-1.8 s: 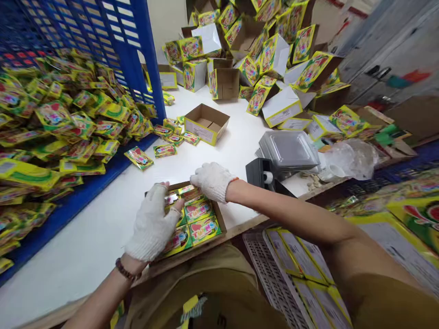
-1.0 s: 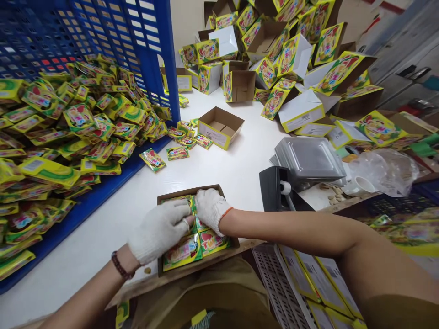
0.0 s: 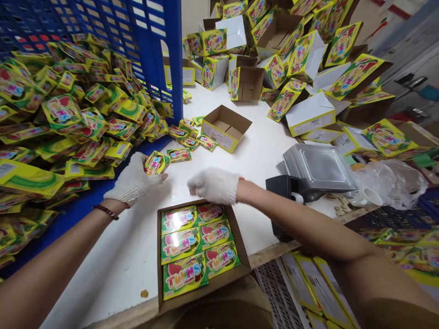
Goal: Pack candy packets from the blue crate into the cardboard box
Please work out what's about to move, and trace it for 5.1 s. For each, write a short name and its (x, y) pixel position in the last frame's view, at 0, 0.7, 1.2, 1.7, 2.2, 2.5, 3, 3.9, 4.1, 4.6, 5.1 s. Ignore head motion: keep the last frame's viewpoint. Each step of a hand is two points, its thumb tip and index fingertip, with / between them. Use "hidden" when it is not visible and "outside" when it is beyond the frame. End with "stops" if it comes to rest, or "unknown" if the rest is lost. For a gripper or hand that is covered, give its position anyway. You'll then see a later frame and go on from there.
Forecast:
yellow-green watermelon candy packet: (156, 164) (153, 181) (163, 199) (181, 234) (188, 234) (210, 240) (209, 237) (216, 240) stops
yellow-green watermelon candy packet: (179, 155) (178, 175) (207, 215) (215, 258) (218, 260) (223, 262) stops
yellow-green watermelon candy packet: hidden hidden hidden hidden hidden hidden hidden (213, 208) (208, 218) (208, 218) (204, 216)
yellow-green watermelon candy packet: hidden hidden hidden hidden hidden hidden hidden (192, 217) (183, 215) (178, 220) (178, 220)
left hand: (167, 175)/(150, 164) (161, 185)/(149, 185) unknown
right hand: (195, 193)/(193, 196) (181, 173)/(173, 171) (211, 221)/(206, 204) (226, 264)/(214, 249) (215, 257)/(207, 242) (215, 225)/(205, 219) (219, 237)/(214, 233) (216, 202)/(211, 195) (212, 209)/(211, 206) (207, 212)/(204, 206) (212, 218)/(209, 212)

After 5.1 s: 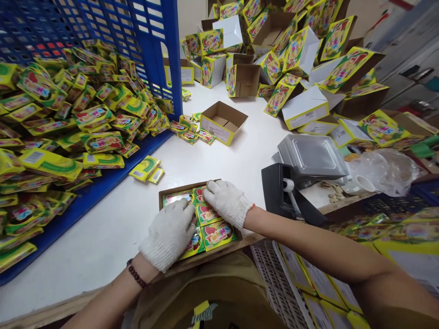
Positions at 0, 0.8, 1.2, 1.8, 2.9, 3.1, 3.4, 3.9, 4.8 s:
yellow-green watermelon candy packet: (145, 168) (141, 160) (183, 166) (169, 221) (180, 251) stops
yellow-green watermelon candy packet: hidden hidden hidden hidden (141, 169) (163, 184) (174, 191) (173, 212) (171, 225)
yellow-green watermelon candy packet: hidden hidden hidden hidden hidden (106, 160) (106, 160) (106, 160) (118, 155)
left hand: (190, 218)/(192, 214) (139, 165)/(146, 166) (154, 168)/(159, 168) unknown
right hand: (209, 198)/(206, 194) (198, 191)/(193, 188) (181, 171)/(179, 167) (180, 213)/(171, 204) (173, 201)/(170, 189) (164, 183)/(165, 179) (177, 189)/(178, 189) (184, 207)/(177, 200) (167, 220)/(173, 220)

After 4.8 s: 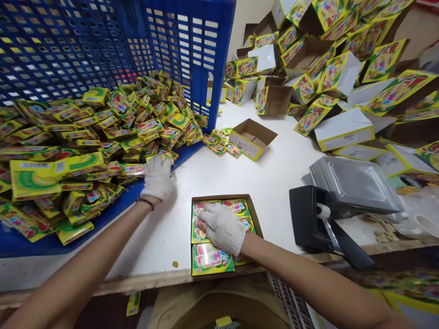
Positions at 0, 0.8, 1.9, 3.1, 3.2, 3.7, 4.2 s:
yellow-green watermelon candy packet: (163, 159) (207, 179) (201, 224) (211, 229) stops
yellow-green watermelon candy packet: (133, 170) (133, 170) hidden (194, 190) (204, 193) (206, 205) (207, 205)
left hand: (175, 175)/(173, 164) (202, 187)/(204, 188) (148, 175)/(148, 173) (180, 195)/(189, 185) (191, 201)/(201, 188) (200, 211)/(199, 198) (189, 205)/(188, 192)
right hand: (197, 223)/(201, 224) (213, 185)/(209, 177) (202, 216)/(197, 209) (207, 174)/(203, 169) (213, 179)/(211, 175) (214, 204)/(211, 199) (210, 220)/(218, 196)

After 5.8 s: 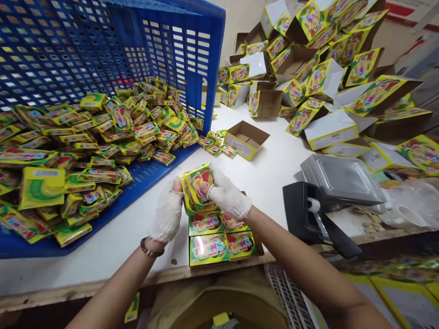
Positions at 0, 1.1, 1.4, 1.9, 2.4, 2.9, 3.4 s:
yellow-green watermelon candy packet: (198, 187) (218, 245) (215, 246) (215, 245) (218, 243) (217, 242) (231, 238)
right hand: (195, 183)/(194, 174) (237, 235)/(240, 236) (221, 232)/(230, 236) (214, 211)/(220, 217) (228, 242)/(236, 236) (218, 226)/(228, 229) (226, 222)/(231, 226)

